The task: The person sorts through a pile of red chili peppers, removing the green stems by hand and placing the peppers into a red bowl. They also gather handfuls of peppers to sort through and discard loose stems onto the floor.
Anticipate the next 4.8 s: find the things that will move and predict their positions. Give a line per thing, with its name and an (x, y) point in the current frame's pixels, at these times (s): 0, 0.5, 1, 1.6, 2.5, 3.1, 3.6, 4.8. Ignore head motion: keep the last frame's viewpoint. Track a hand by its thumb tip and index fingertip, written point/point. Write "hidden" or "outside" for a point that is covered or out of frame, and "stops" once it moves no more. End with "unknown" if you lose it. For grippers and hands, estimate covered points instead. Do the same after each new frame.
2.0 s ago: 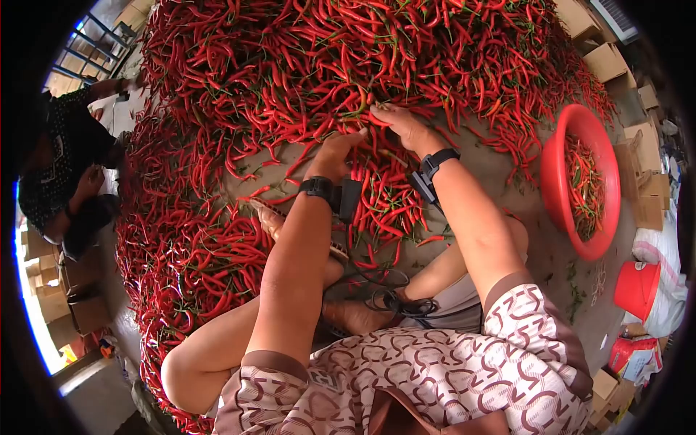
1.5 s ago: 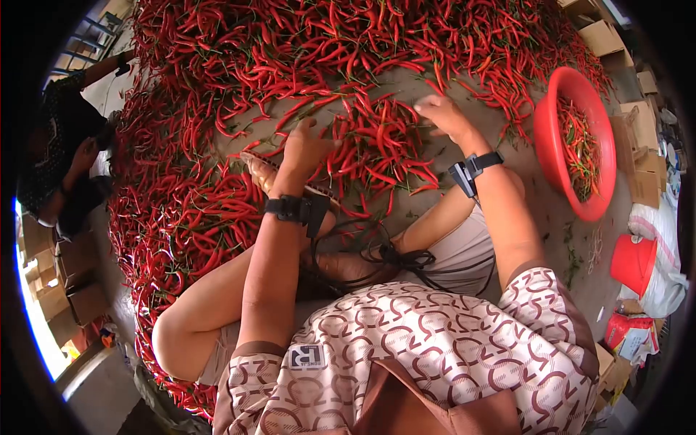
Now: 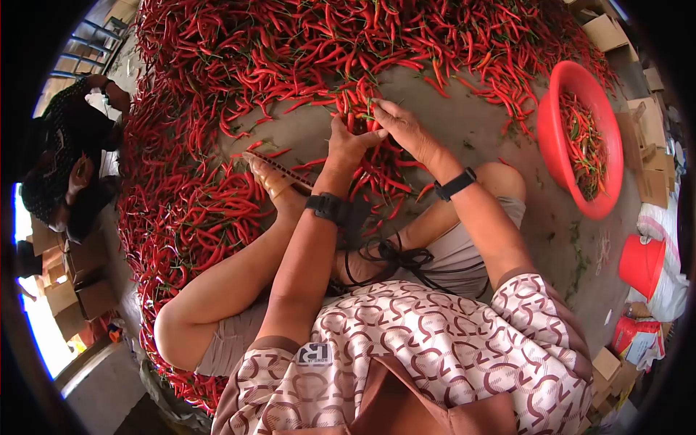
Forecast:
large bunch of red chili peppers: (359, 112) (360, 111) (355, 102) (319, 105) (194, 158) (251, 138) (262, 147) (227, 169)
left hand: (379, 132)/(356, 112) (371, 127)/(342, 113) (371, 127)/(334, 105) (327, 142)/(301, 118) (177, 212)/(182, 180) (237, 200)/(244, 149) (237, 191)/(254, 161) (228, 200)/(233, 184)
right hand: (375, 108)/(373, 104) (356, 135)/(355, 112) (345, 161)/(349, 108) (310, 202)/(284, 152) (374, 166)/(366, 155) (277, 177)/(284, 171) (301, 142)/(299, 149) (581, 249)/(585, 250)

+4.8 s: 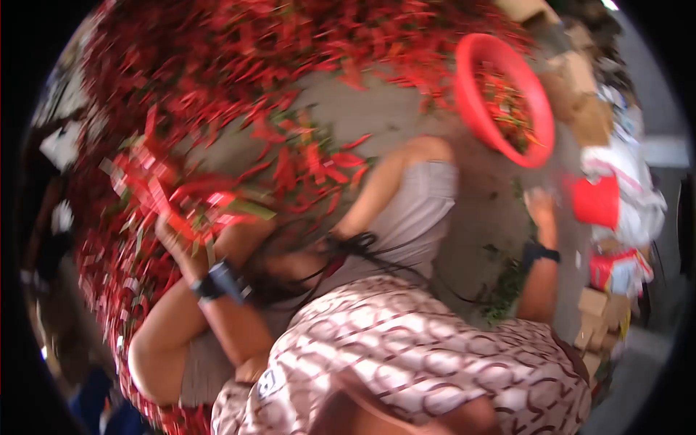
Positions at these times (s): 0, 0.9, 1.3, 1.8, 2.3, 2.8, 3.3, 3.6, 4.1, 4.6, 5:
large bunch of red chili peppers: (169, 190) (95, 379) hidden hidden hidden hidden hidden hidden hidden hidden hidden
handful of red chili peppers: (304, 161) (304, 161) (304, 161) (304, 161) (304, 161) (304, 161) (295, 142) (291, 142) (265, 140) (204, 168) hidden
left hand: (172, 212)/(175, 197) (91, 392)/(91, 383) (88, 375)/(74, 375) (318, 234)/(314, 229) (291, 191)/(282, 170) (264, 172)/(254, 162) (289, 155)/(279, 151) (305, 149)/(291, 145) (293, 146)/(280, 141) (233, 172)/(225, 159) (146, 222)/(119, 224)
right hand: (523, 195)/(528, 196) (322, 159)/(320, 151) (319, 220)/(320, 212) (344, 207)/(346, 199) (351, 156)/(351, 134) (340, 153)/(347, 144) (324, 145)/(327, 133) (308, 142)/(308, 138) (280, 143)/(284, 155) (311, 134)/(317, 133) (340, 166)/(342, 154)

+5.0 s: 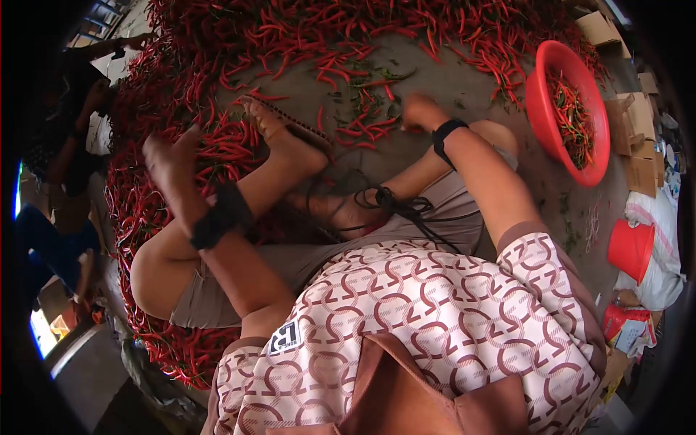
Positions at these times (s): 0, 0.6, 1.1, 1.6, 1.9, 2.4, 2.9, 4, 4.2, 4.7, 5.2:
small bunch of red chili peppers: (367, 130) (371, 103) (366, 110) hidden hidden hidden hidden hidden hidden hidden hidden
left hand: (196, 128)/(165, 126) (363, 132)/(362, 121) (362, 133)/(361, 130) (227, 85)/(214, 83) (276, 97)/(241, 84) (294, 112)/(262, 91) (295, 112)/(264, 91) (294, 110)/(267, 89) (298, 108)/(271, 87) (299, 106)/(274, 85) (300, 103)/(276, 83)
right hand: (406, 126)/(410, 115) (375, 123)/(375, 124) (375, 129)/(372, 126) (344, 111)/(341, 112) (335, 137)/(320, 119) (389, 79)/(400, 58) (374, 88)/(380, 79) (408, 91)/(411, 69) (429, 76)/(442, 55) (505, 143)/(507, 127) (507, 155)/(520, 134)

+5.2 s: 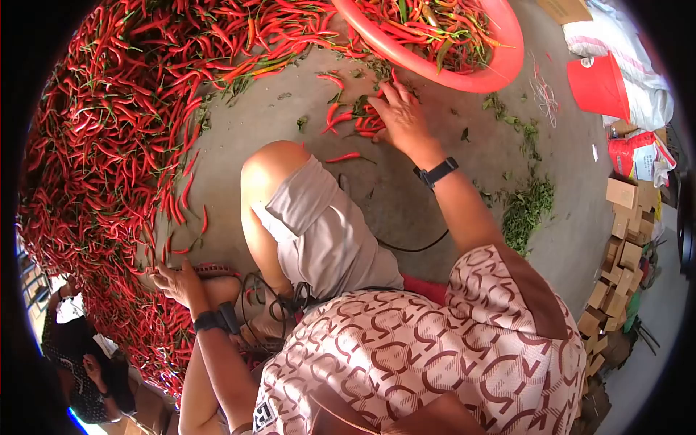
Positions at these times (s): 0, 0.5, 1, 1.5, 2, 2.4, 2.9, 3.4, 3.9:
small bunch of red chili peppers: (368, 120) (367, 121) (334, 151) hidden hidden hidden hidden hidden hidden
red chili pepper: (345, 158) (345, 158) (345, 158) (345, 158) (345, 158) (328, 143) (304, 123) hidden hidden
right hand: (380, 134)/(377, 100) (383, 135)/(388, 127) (351, 156)/(354, 145) (322, 108)/(328, 101) (317, 150)/(317, 140) (297, 139)/(310, 133) (306, 105)/(311, 106) (339, 118)/(350, 112) (291, 134)/(283, 108)

